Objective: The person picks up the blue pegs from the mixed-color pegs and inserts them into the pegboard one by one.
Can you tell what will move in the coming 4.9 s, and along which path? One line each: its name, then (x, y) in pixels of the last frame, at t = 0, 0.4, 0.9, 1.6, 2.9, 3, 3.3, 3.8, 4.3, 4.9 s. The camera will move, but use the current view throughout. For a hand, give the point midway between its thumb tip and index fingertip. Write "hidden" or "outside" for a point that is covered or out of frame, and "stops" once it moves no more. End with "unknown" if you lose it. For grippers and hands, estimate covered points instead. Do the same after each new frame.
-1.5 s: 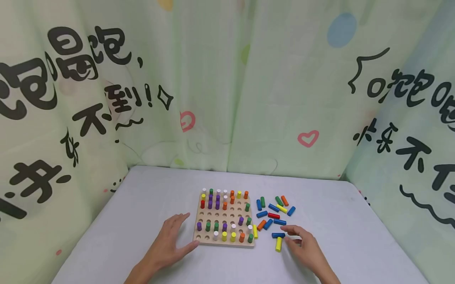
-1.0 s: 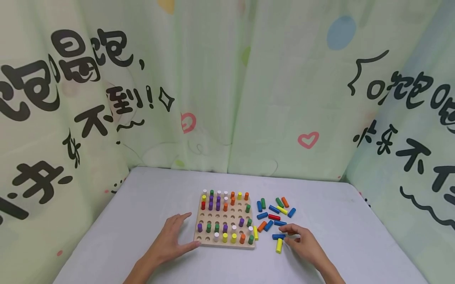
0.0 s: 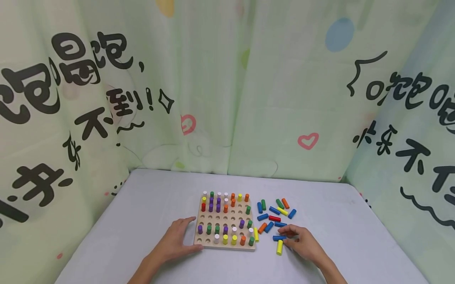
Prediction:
blue peg: (279, 237) (279, 237) (279, 235) (266, 227) (240, 217) (237, 216) (230, 214) (222, 212) (217, 211) (211, 211)
right hand: (285, 235) (286, 235) (286, 232) (274, 225) (248, 216) (246, 215) (239, 213) (231, 211) (226, 211) (221, 208)

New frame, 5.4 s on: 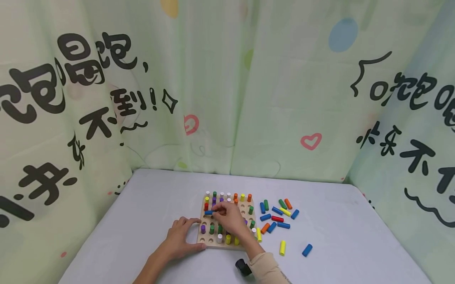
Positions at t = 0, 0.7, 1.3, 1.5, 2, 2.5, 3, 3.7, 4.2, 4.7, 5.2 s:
right hand: (219, 211) (214, 209) (215, 210) (217, 210) (224, 210) (232, 214) (244, 216) (258, 222) (267, 223) (275, 224) (278, 224)

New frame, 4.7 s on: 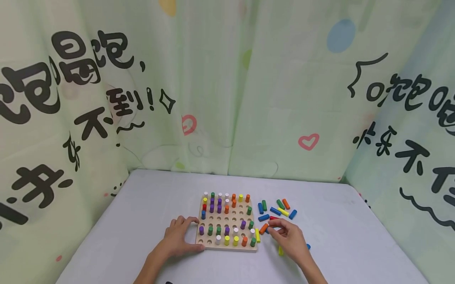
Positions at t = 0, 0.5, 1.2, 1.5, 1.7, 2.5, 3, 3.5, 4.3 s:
blue peg: (270, 228) (270, 228) (270, 228) (270, 228) (270, 228) (270, 229) (269, 230) (269, 229) (261, 220)

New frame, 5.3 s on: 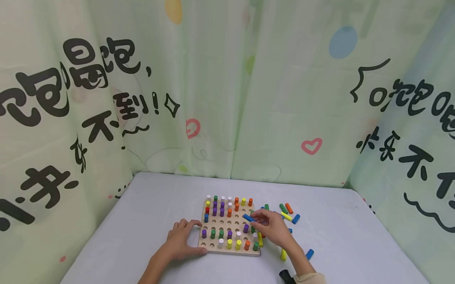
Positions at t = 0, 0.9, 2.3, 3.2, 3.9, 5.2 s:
blue peg: (248, 218) (238, 215) (223, 216) (217, 218) stops
right hand: (256, 218) (245, 216) (231, 216) (227, 217) (224, 214) (226, 218)

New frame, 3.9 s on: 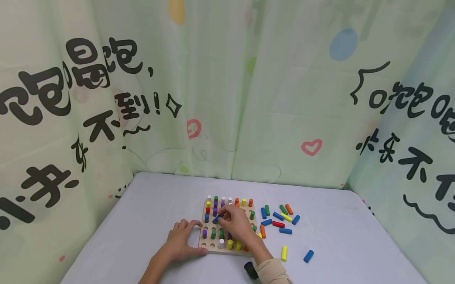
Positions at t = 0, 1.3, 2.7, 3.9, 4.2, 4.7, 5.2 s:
right hand: (224, 215) (226, 218) (248, 215) (265, 218) (269, 217) stops

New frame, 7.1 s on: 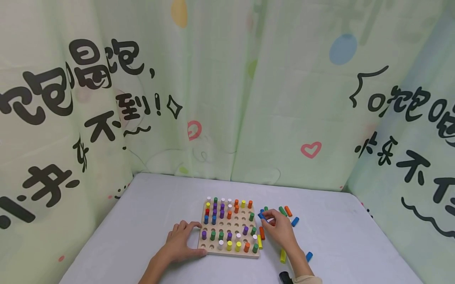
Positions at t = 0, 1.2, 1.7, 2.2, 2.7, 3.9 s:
blue peg: (262, 216) (252, 214) (247, 215) (243, 216) (240, 215) (229, 219)
right hand: (267, 216) (259, 214) (253, 214) (249, 215) (246, 215) (235, 218)

